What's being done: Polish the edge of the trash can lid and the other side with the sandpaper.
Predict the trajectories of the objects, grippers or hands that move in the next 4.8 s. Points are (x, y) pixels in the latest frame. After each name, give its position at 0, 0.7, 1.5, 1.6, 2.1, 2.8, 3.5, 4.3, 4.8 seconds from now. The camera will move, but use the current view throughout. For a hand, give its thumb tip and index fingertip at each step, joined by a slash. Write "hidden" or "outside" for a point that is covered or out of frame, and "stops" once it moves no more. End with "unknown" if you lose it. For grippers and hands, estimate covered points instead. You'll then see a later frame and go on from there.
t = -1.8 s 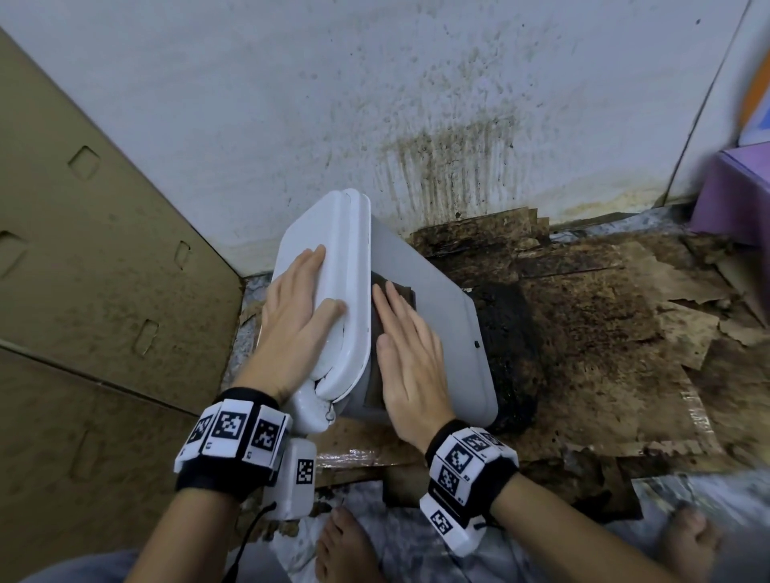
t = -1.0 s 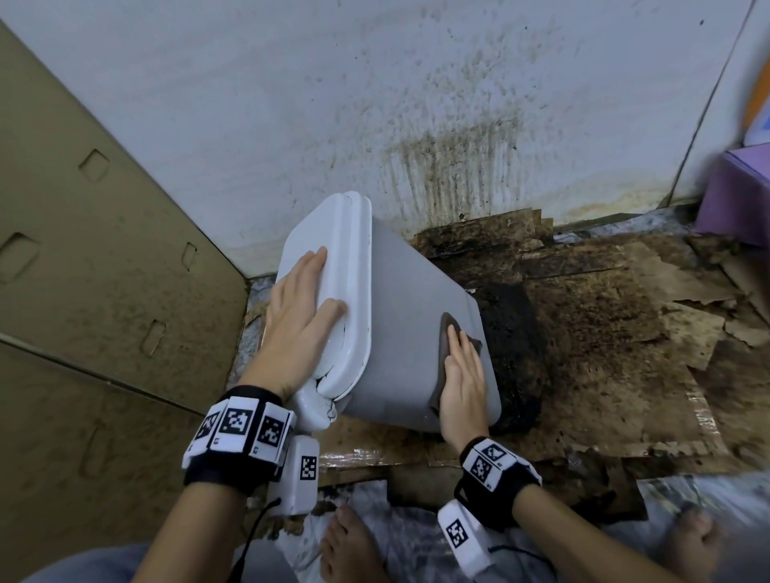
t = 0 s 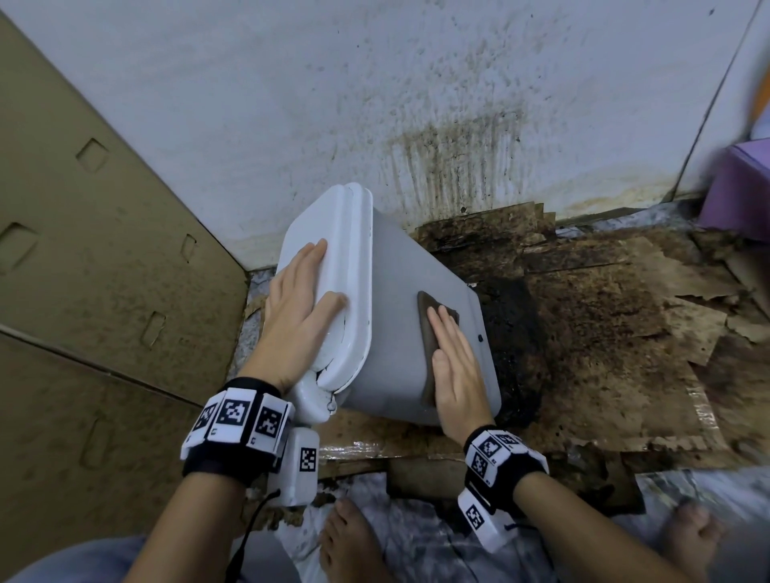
dark folded sandpaper: (433, 339) (420, 329) (459, 350) (458, 350) (437, 334) (396, 301) (377, 319) (388, 255) (388, 248)
left hand: (338, 292)/(325, 241) (341, 291)/(327, 239) (338, 293)/(326, 241) (337, 292)/(326, 241) (341, 290)/(328, 238) (353, 287)/(337, 235) stops
right hand: (442, 348)/(436, 312) (425, 336)/(424, 298) (459, 357)/(463, 326) (450, 356)/(461, 325) (429, 346)/(443, 319) (408, 315)/(394, 275) (386, 339)/(384, 293) (382, 242)/(381, 210) (389, 233)/(384, 203)

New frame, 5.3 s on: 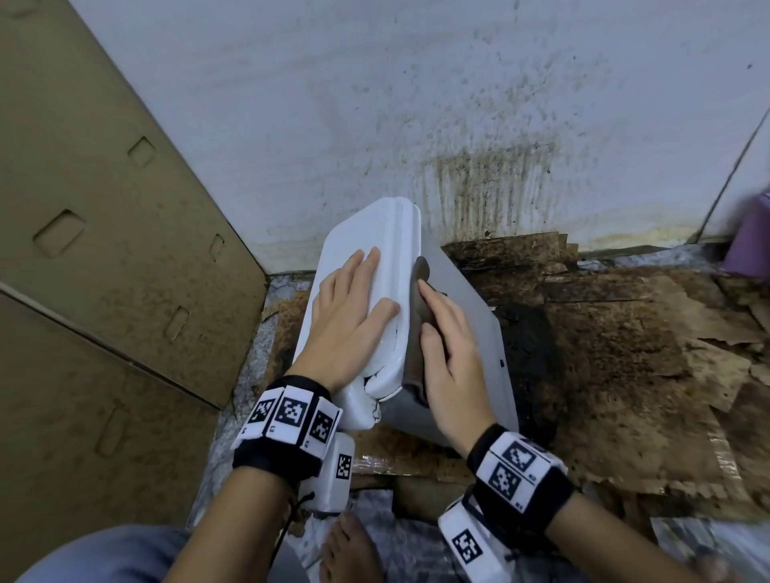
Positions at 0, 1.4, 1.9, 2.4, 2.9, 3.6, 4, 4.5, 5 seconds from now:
grey trash can with white lid: (401, 319) (407, 322) (410, 324) (413, 324) (444, 322) (484, 319) (484, 319) (495, 320) (494, 326)
dark folded sandpaper: (417, 322) (435, 336) (466, 343) (467, 339) (482, 294) (574, 291) (571, 296) (578, 328) (592, 250)
left hand: (391, 300)/(378, 247) (395, 302)/(380, 248) (393, 302)/(380, 248) (397, 300)/(383, 247) (446, 282)/(434, 237) (420, 278)/(416, 261) (460, 296)/(426, 293) (463, 286)/(446, 263) (460, 304)/(413, 319)
right hand: (429, 324)/(421, 285) (447, 348)/(440, 307) (454, 357)/(467, 326) (471, 352)/(470, 324) (495, 283)/(479, 259) (531, 292)/(557, 257) (519, 303)/(560, 265) (514, 323)/(585, 301) (550, 239)/(600, 220)

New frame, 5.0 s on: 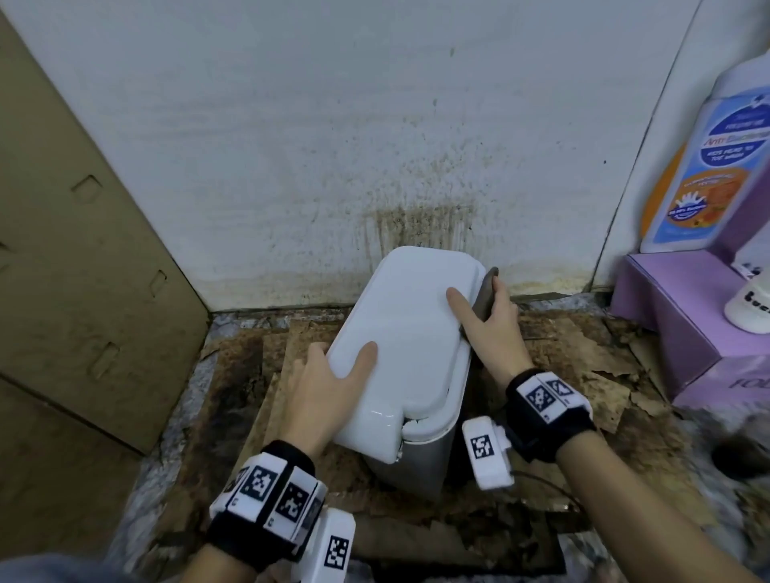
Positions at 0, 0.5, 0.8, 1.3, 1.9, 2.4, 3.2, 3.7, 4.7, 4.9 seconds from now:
dark folded sandpaper: (486, 295) (484, 265) (516, 276) (522, 308) (528, 306) (526, 324) (472, 312) (413, 315) (502, 300) (499, 306)
left hand: (377, 337)/(341, 351) (377, 351)/(348, 370) (360, 321)/(320, 307) (342, 312)/(299, 305) (347, 320)/(295, 288) (335, 302)/(313, 271) (317, 303)/(308, 278) (315, 308)/(310, 280) (323, 299)/(325, 275) (391, 301)/(396, 279)
right hand: (451, 285)/(495, 271) (459, 265)/(474, 246) (485, 269)/(515, 254) (490, 295)/(535, 285) (500, 296)/(516, 276) (526, 317)/(537, 301) (423, 314)/(435, 291) (347, 325)/(366, 292) (519, 294)/(509, 271) (520, 293)/(504, 269)

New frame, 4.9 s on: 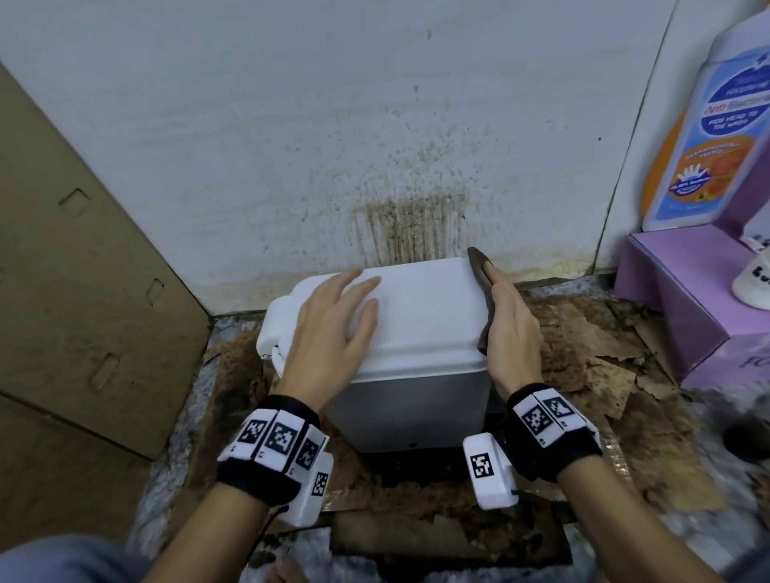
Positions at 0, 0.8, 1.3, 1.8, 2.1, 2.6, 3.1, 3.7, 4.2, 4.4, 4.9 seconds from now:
grey trash can with white lid: (403, 352) (355, 344) (335, 347) (327, 344) (330, 344) (329, 344) (335, 342) (319, 345) (303, 343) (306, 343) (298, 342)
dark folded sandpaper: (484, 298) (424, 305) (397, 308) (389, 304) (398, 302) (386, 308) (399, 296) (378, 326) (337, 309) (367, 324) (388, 336)
left hand: (371, 300)/(376, 277) (376, 292)/(375, 256) (351, 288)/(355, 255) (347, 288)/(349, 254) (356, 292)/(358, 256) (344, 289)/(348, 255) (354, 289)/(358, 254) (311, 288)/(321, 257) (323, 279)/(295, 237) (309, 278)/(284, 238) (293, 279)/(271, 237)
right hand: (504, 284)/(488, 260) (438, 307)/(429, 273) (385, 336)/(417, 280) (380, 317)/(410, 270) (401, 297)/(405, 267) (372, 313)/(409, 260) (380, 303)/(417, 253) (391, 291)/(371, 266) (339, 295)/(345, 266) (371, 316)/(373, 287) (394, 332)/(396, 305)

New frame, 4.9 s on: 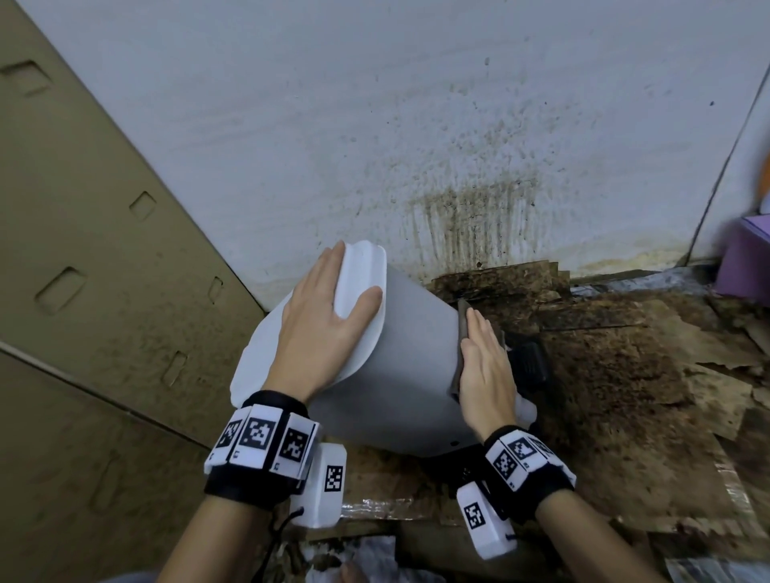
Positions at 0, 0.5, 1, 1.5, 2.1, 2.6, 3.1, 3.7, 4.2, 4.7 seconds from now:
dark folded sandpaper: (463, 343) (409, 311) (461, 339) (407, 312) (480, 361) (411, 327) (471, 369) (414, 323) (452, 333) (460, 347)
left hand: (372, 286)/(342, 238) (387, 288)/(353, 237) (376, 286)/(348, 238) (390, 291)/(359, 239) (371, 286)/(345, 240) (379, 288)/(353, 239) (366, 286)/(341, 238) (375, 287)/(347, 239) (376, 291)/(349, 241) (385, 292)/(360, 240)
right hand: (473, 340)/(471, 308) (418, 297)/(412, 259) (470, 322)/(460, 299) (415, 290)/(404, 251) (497, 357)/(491, 327) (425, 330)/(419, 283) (490, 377)/(486, 339) (415, 310)/(417, 271) (457, 314)/(448, 292) (471, 310)/(455, 296)

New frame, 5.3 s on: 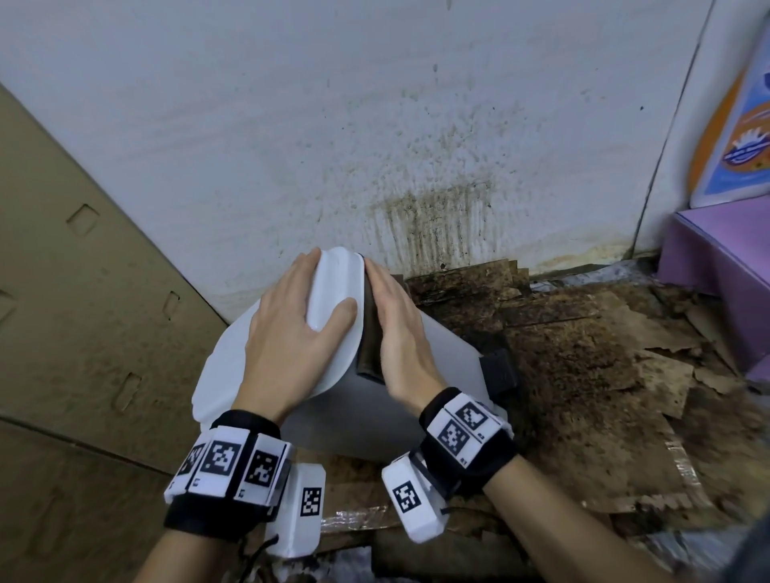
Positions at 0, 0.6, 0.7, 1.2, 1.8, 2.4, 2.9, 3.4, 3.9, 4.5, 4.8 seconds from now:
grey trash can with white lid: (349, 361) (350, 366) (350, 366) (357, 366) (405, 359) (440, 361) (438, 368) (430, 367) (434, 363) (448, 358) (450, 360)
dark folded sandpaper: (373, 325) (447, 358) (448, 355) (411, 308) (500, 290) (567, 307) (574, 365) (560, 297) (550, 301) (551, 362) (550, 357)
left hand: (346, 297)/(319, 245) (346, 294)/(318, 244) (349, 294)/(319, 245) (368, 278)/(345, 246) (376, 291)/(374, 270) (350, 328)/(295, 329) (339, 304)/(311, 292) (361, 319)/(306, 329) (417, 346)/(343, 328) (402, 318)/(367, 299) (397, 324)/(356, 317)
right hand: (379, 281)/(360, 254) (447, 349)/(449, 319) (450, 349)/(451, 320) (425, 281)/(404, 243) (464, 286)/(489, 244) (524, 301)/(553, 263) (520, 355)/(587, 322) (532, 283)/(560, 263) (503, 299)/(513, 269) (491, 358)/(559, 332) (500, 347)/(549, 320)

